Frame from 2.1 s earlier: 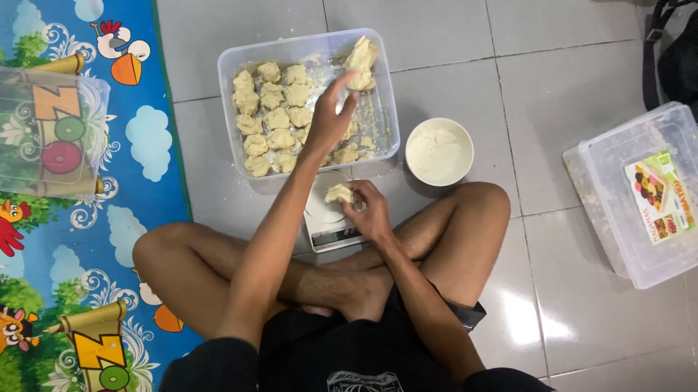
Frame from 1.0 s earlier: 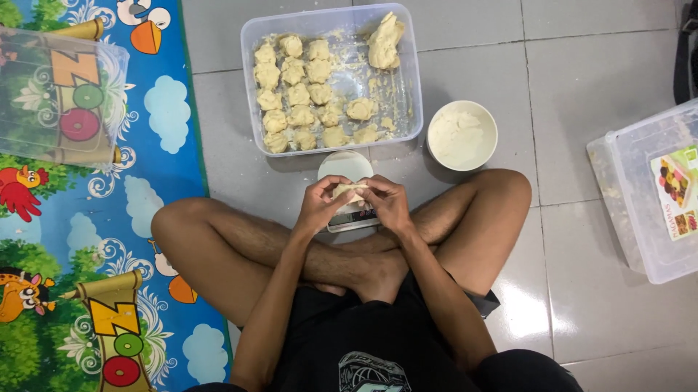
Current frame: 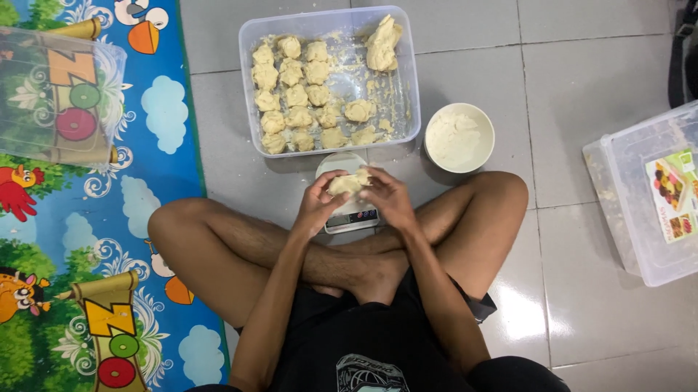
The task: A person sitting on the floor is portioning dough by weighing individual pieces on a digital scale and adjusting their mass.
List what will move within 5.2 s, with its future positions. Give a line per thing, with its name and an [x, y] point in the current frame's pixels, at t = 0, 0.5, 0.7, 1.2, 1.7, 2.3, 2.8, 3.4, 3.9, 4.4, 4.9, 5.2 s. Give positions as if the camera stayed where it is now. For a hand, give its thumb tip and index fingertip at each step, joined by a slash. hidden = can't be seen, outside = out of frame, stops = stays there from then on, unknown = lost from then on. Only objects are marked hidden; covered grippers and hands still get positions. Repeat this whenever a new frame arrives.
large dough lump: [383, 45] [383, 45] [383, 45] [383, 45] [383, 45] [383, 45] [384, 49] [395, 61] [389, 91] [378, 62] [387, 68] [387, 68]
small dough portion: [348, 183] [346, 191] [345, 193] [309, 176] [356, 83] [347, 87] stops
small dough portion: hidden hidden hidden hidden hidden hidden hidden hidden hidden [407, 146] [390, 177] [342, 182]
dough scrap: hidden hidden hidden [416, 190] [382, 186] [381, 179] [378, 150] hidden hidden hidden hidden hidden
left hand: [350, 195]/[344, 173] [347, 189]/[346, 177] [351, 192]/[351, 180] [306, 172]/[307, 158] [360, 87]/[356, 75] [361, 71]/[358, 59] [391, 75]/[369, 43] [402, 78]/[395, 12] [376, 101]/[398, 79] [379, 77]/[374, 48] [372, 118]/[374, 98] [281, 178]/[280, 168]
right hand: [359, 196]/[362, 171] [348, 208]/[348, 183] [350, 200]/[352, 184] [415, 188]/[416, 187] [387, 186]/[385, 161] [387, 178]/[378, 167] [386, 155]/[381, 143] [382, 80]/[402, 43] [381, 103]/[387, 82] [386, 158]/[397, 125] [382, 181]/[383, 168] [347, 185]/[349, 166]

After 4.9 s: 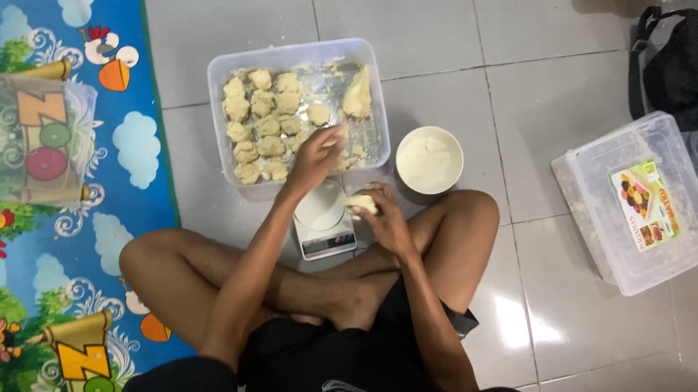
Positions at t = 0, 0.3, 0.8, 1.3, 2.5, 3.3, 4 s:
small dough portion: [361, 204] [316, 209] [315, 203] [315, 203] [326, 213] [312, 209] [322, 203]
left hand: [341, 146]/[342, 127] [254, 209]/[253, 198] [265, 198]/[266, 191] [300, 210]/[292, 192] [334, 221]/[332, 206] [322, 205]/[316, 199] [309, 198]/[312, 193]
right hand: [353, 208]/[354, 194] [321, 212]/[323, 193] [368, 207]/[367, 202] [347, 205]/[353, 206] [332, 216]/[333, 207] [352, 202]/[350, 200] [349, 200]/[348, 197]

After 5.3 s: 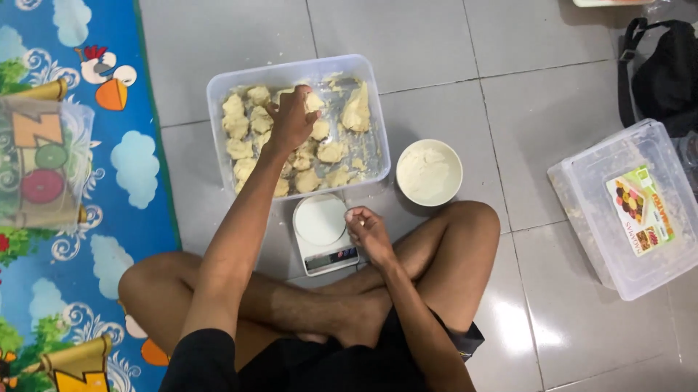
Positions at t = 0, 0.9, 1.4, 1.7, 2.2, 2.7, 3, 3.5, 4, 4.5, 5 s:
large dough lump: [356, 109] [356, 107] [296, 163] [254, 150] [278, 166] [258, 121] [334, 123] [372, 147] stops
small dough portion: hidden hidden hidden hidden hidden [301, 206] [347, 236] [375, 220] [330, 237] [322, 237] [324, 222]
left hand: [318, 111]/[308, 92] [264, 227]/[262, 209] [277, 165]/[288, 156] [263, 164]/[248, 145] [288, 178]/[271, 154] [260, 126]/[257, 114] [344, 127]/[331, 112] [357, 185]/[361, 185] [320, 233]/[333, 225] [330, 232]/[326, 222] [274, 222]/[273, 214]
right hand: [347, 217]/[347, 217] [347, 124]/[349, 106] [307, 171]/[305, 149] [283, 182]/[280, 161] [275, 174]/[263, 152] [296, 223]/[289, 205] [340, 258]/[337, 225] [368, 231]/[375, 210] [331, 245]/[329, 231] [327, 251]/[331, 222] [334, 239]/[331, 223]

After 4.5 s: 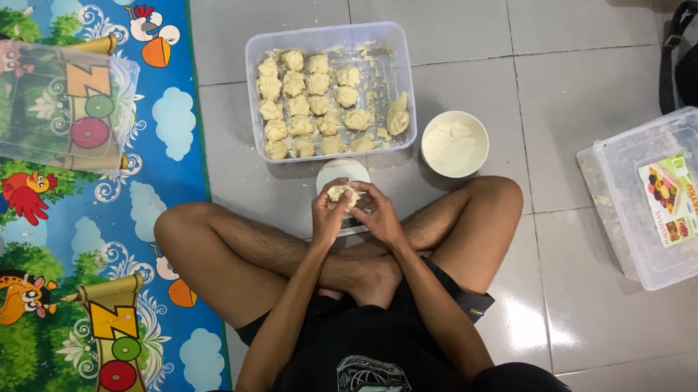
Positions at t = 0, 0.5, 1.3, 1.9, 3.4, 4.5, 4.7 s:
small dough portion: [342, 196] [345, 184] [341, 182] [351, 189] [318, 177] [340, 178] [340, 178]
dough scrap: hidden hidden hidden hidden [404, 191] [383, 185] [383, 185]
left hand: [351, 190]/[347, 182] [298, 178]/[298, 171] [349, 192]/[328, 167] [352, 201]/[355, 178] [324, 176]/[323, 169] stops
right hand: [346, 209]/[352, 183] [354, 200]/[352, 183] [366, 190]/[365, 182] [353, 197]/[359, 172] [405, 186]/[403, 182] [383, 182]/[382, 179] [383, 183]/[382, 179]

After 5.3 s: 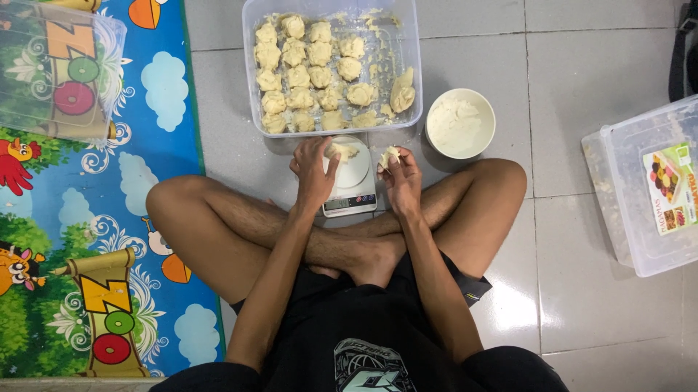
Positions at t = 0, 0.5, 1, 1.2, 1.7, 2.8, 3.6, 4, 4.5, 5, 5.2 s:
small dough portion: [342, 151] [341, 150] [355, 168] [356, 172] [353, 172] [353, 176] [348, 164] [348, 162] [348, 162] [348, 160] [355, 162]
dough scrap: [389, 157] [375, 162] hidden hidden hidden [380, 165] [387, 160] [384, 162] [380, 163] stops
left hand: [337, 155]/[331, 139] [336, 153]/[329, 145] [362, 179]/[355, 162] [362, 177]/[360, 164] [352, 174]/[356, 166] [355, 177]/[361, 172] [351, 166]/[346, 159] [329, 154]/[329, 141] [330, 155]/[333, 142] [346, 163]/[341, 158] [347, 163]/[343, 156]
right hand: [392, 156]/[392, 151] [373, 166]/[374, 153] [359, 177]/[375, 164] [351, 186]/[366, 173] [359, 178]/[364, 175] [379, 164]/[383, 160] [390, 155]/[392, 156] [388, 157]/[390, 158] [384, 158]/[384, 159] [377, 165]/[377, 159] [365, 171]/[368, 162]

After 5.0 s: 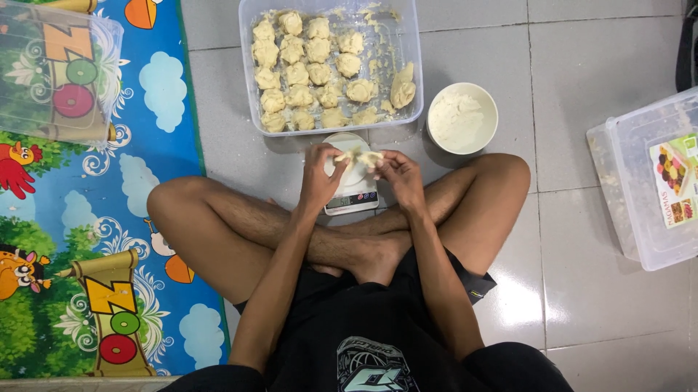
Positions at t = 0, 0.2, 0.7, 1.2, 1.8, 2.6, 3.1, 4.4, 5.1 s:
small dough portion: [349, 157] [356, 159] [355, 168] [335, 162] [346, 160] [345, 159] [343, 150] [347, 9] [347, 7]
dough scrap: [372, 159] [377, 158] [389, 156] [401, 154] [388, 155] [395, 148] [393, 148] [373, 151] [385, 156]
left hand: [347, 160]/[342, 156] [347, 160]/[343, 153] [362, 171]/[359, 164] [335, 159]/[337, 159] [333, 151]/[334, 141] [349, 168]/[342, 151] [344, 158]/[329, 131] [334, 26]/[346, 15] [407, 93]/[400, 52]
right hand: [378, 161]/[378, 155] [366, 168]/[369, 159] [364, 171]/[366, 167] [404, 153]/[401, 149] [391, 153]/[391, 151] [408, 147]/[402, 149] [405, 148]/[399, 149] [386, 151]/[378, 147] [399, 158]/[392, 151]

